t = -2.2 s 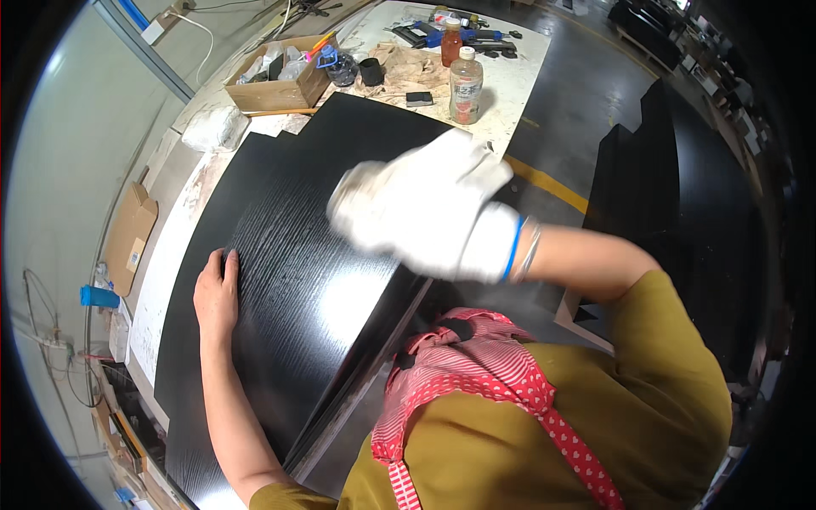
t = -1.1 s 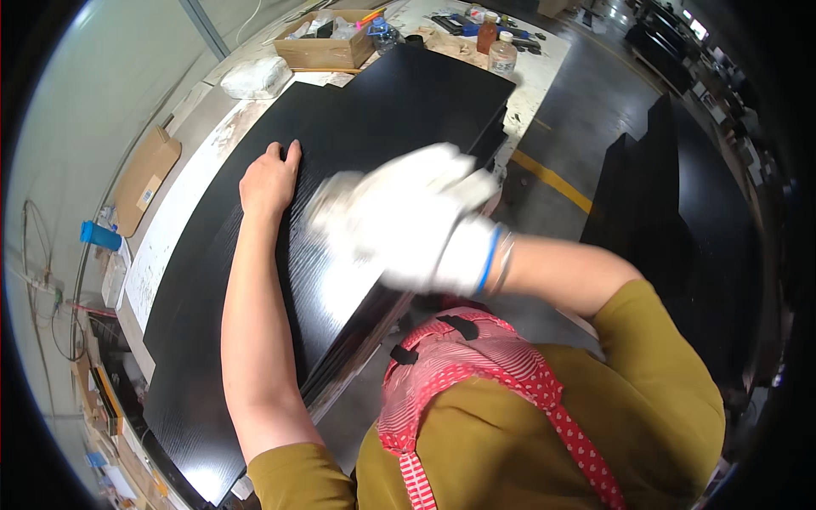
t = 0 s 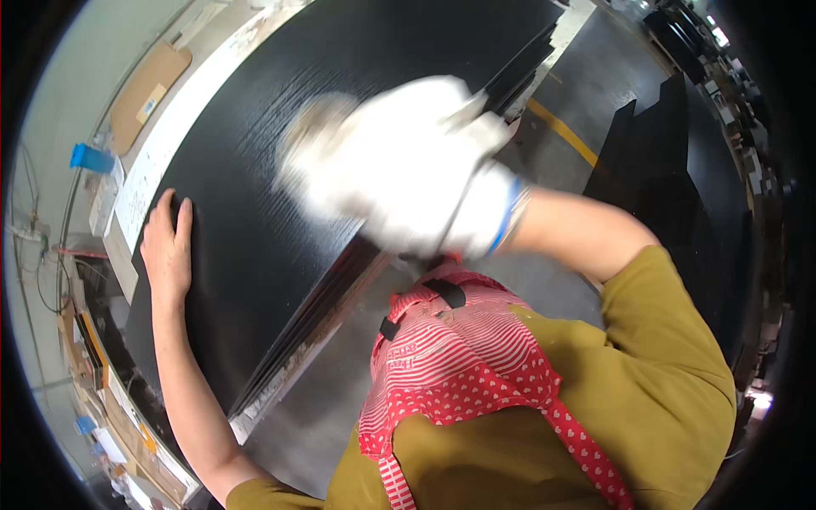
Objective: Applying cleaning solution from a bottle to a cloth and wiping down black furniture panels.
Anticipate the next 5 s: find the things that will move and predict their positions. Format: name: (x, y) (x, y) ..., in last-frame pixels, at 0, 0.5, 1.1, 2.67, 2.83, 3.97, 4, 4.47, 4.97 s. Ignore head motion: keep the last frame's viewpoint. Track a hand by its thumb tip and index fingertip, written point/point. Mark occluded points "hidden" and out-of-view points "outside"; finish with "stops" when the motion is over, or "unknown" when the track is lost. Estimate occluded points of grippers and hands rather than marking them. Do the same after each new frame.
white wiping cloth: (321, 153) (459, 26) (292, 242) (327, 229) (265, 265) (175, 419) (150, 386) (140, 349) (145, 342)
left hand: (184, 205)/(168, 191) (185, 198)/(172, 185) (140, 290)/(137, 278) (142, 317)/(129, 301) (139, 325)/(131, 310) (350, 264)/(298, 217) (347, 263)/(280, 219) (353, 255)/(290, 204) (347, 255)/(279, 209)
right hand: (360, 198)/(355, 192) (463, 55)/(456, 51) (303, 281)/(274, 274) (342, 288)/(321, 284) (308, 302)/(304, 312) (180, 401)/(183, 393) (170, 383)/(174, 372) (155, 348)/(149, 345) (122, 306)/(123, 317)

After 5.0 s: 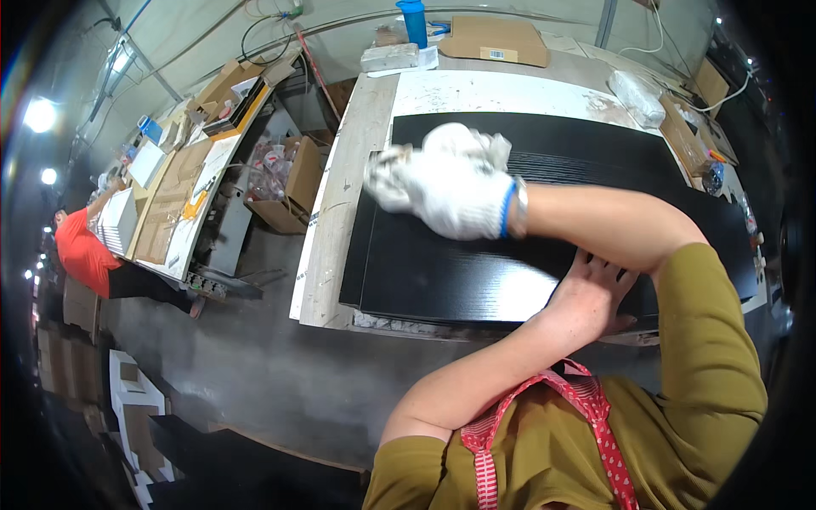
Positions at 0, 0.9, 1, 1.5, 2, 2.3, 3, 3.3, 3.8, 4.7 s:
white wiping cloth: (398, 172) (386, 194) (380, 230) (419, 199) (566, 178) (721, 199) (753, 330) (738, 334) (738, 335) (751, 306)
clear plastic solution bottle: hidden hidden hidden hidden hidden hidden (752, 279) (752, 279) (744, 276) (766, 255)
left hand: (629, 320)/(637, 261) (630, 320)/(631, 264) (632, 320)/(631, 264) (630, 321)/(634, 259) (624, 319)/(634, 262) (614, 319)/(624, 261) (758, 257)/(760, 246) (742, 263)/(747, 235) (739, 279)/(742, 261) (754, 262)/(768, 272)
right hand: (421, 130)/(416, 137) (385, 201)/(385, 202) (379, 227)/(392, 221) (457, 240)/(441, 232) (571, 192)/(553, 186) (754, 178)/(742, 154) (758, 341)/(759, 328) (744, 344)/(742, 333) (742, 346)/(740, 338) (754, 311)/(752, 304)

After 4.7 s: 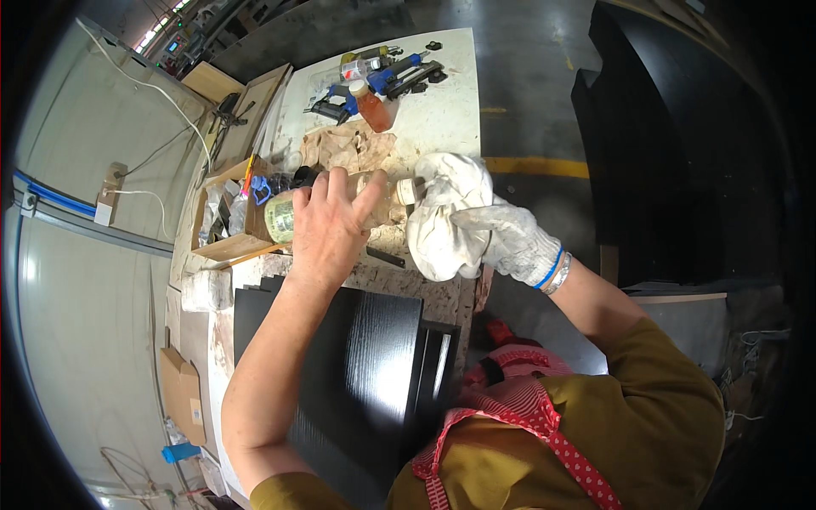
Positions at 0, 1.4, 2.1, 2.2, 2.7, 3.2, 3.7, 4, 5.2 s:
white wiping cloth: (447, 217) (481, 224) (495, 193) (456, 147) (229, 486) outside outside outside outside
clear plastic solution bottle: (338, 207) (368, 185) (394, 166) (394, 166) hidden hidden hidden hidden hidden
left hand: (360, 221)/(380, 172) (375, 196)/(362, 162) (322, 225)/(291, 189) (356, 362)/(331, 335) outside outside stops
right hand: (459, 211)/(445, 206) (500, 213)/(486, 212) (522, 191)/(505, 173) (503, 127)/(472, 112) (197, 486)/(195, 472) outside outside outside outside

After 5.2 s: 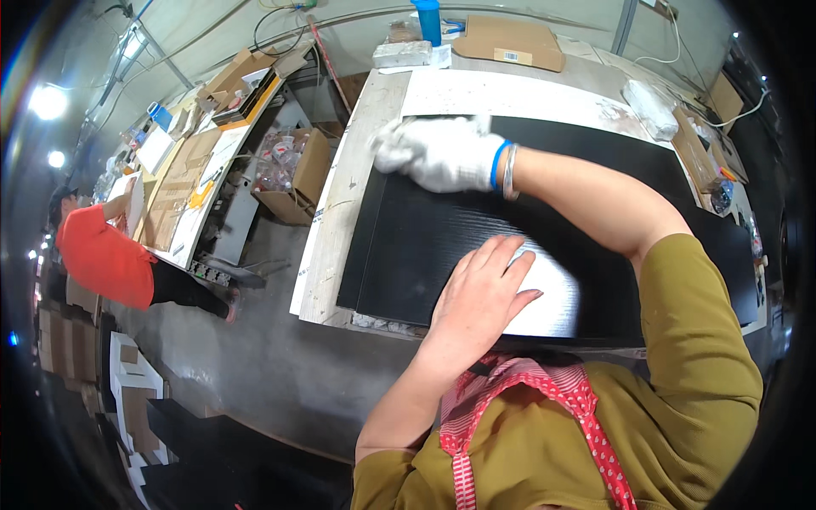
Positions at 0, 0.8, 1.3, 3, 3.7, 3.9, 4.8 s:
white wiping cloth: (398, 147) (389, 169) (494, 135) (536, 146) (534, 156) (537, 156) (388, 199)
left hand: (534, 293)/(531, 255) (528, 292)/(525, 258) (529, 285)/(525, 253) (417, 174)/(416, 155) (446, 164)/(427, 156) (451, 164)/(439, 157) (554, 330)/(554, 267)
right hand: (411, 153)/(397, 152) (393, 192)/(389, 198) (480, 155)/(469, 159) (549, 161)/(551, 163) (530, 174)/(536, 167) (532, 173)/(539, 166) (410, 197)/(403, 197)

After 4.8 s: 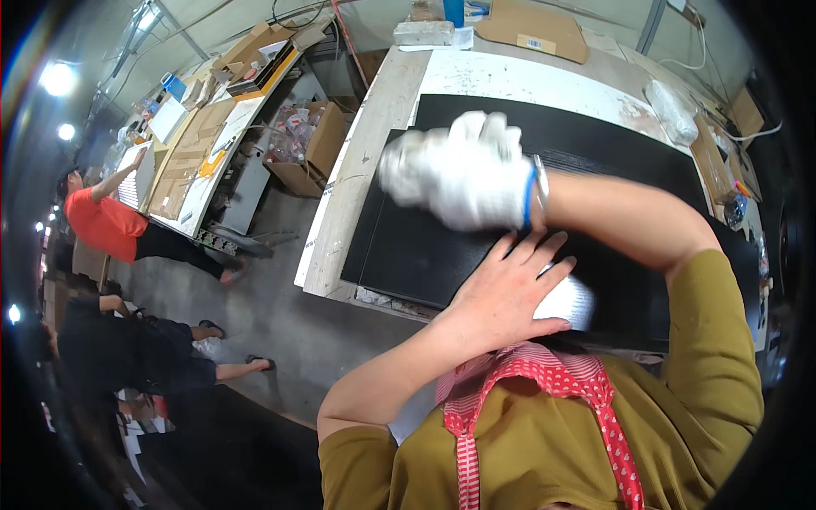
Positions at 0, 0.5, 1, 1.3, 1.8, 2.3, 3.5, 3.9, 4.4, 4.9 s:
white wiping cloth: (411, 168) (416, 126) (562, 105) (583, 123) (579, 106) (561, 135) (566, 144) (433, 165) (426, 101) (694, 193)
left hand: (567, 327)/(576, 262) (572, 322)/(585, 255) (567, 254)/(547, 195) (508, 137)/(458, 102) (505, 113)/(459, 85) (395, 210)/(369, 170) (463, 155)/(427, 131) (529, 302)/(521, 235) (531, 296)/(527, 233) (525, 243)/(527, 197)
right hand: (435, 169)/(426, 168) (417, 174)/(396, 161) (551, 107)/(530, 81) (579, 120)/(561, 100) (583, 109)/(566, 88) (551, 154)/(554, 134) (571, 150)/(559, 122) (449, 160)/(449, 158) (438, 120)/(422, 112) (682, 197)/(680, 186)

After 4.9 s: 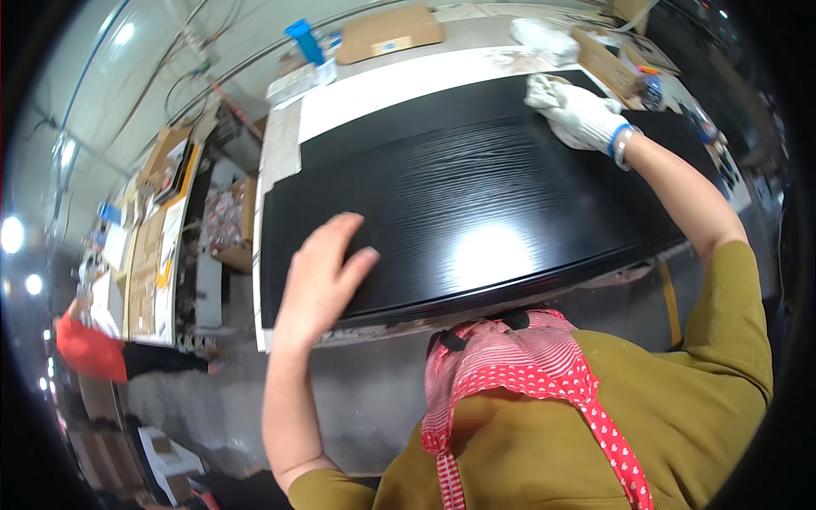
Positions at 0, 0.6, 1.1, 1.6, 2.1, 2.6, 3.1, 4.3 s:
white wiping cloth: (548, 98) (656, 100) (666, 105) (683, 141) (717, 172) (693, 174) (595, 157) (662, 141)
black wood-grain panel: (478, 210) (478, 210) (478, 210) (478, 210) (477, 211) (483, 209) (463, 233) (475, 199)
left hand: (370, 251)/(358, 213) (402, 136)/(389, 145) (520, 118)/(497, 131) (504, 114)/(482, 126) (515, 112)/(492, 123) (528, 113)/(502, 118) (385, 132)/(370, 146) (470, 117)/(446, 129)
right hand: (538, 111)/(531, 103) (636, 114)/(628, 101) (645, 109)/(644, 100) (687, 141)/(685, 131) (713, 186)/(707, 174) (692, 193)/(686, 179) (605, 179)/(592, 171) (662, 175)/(654, 155)

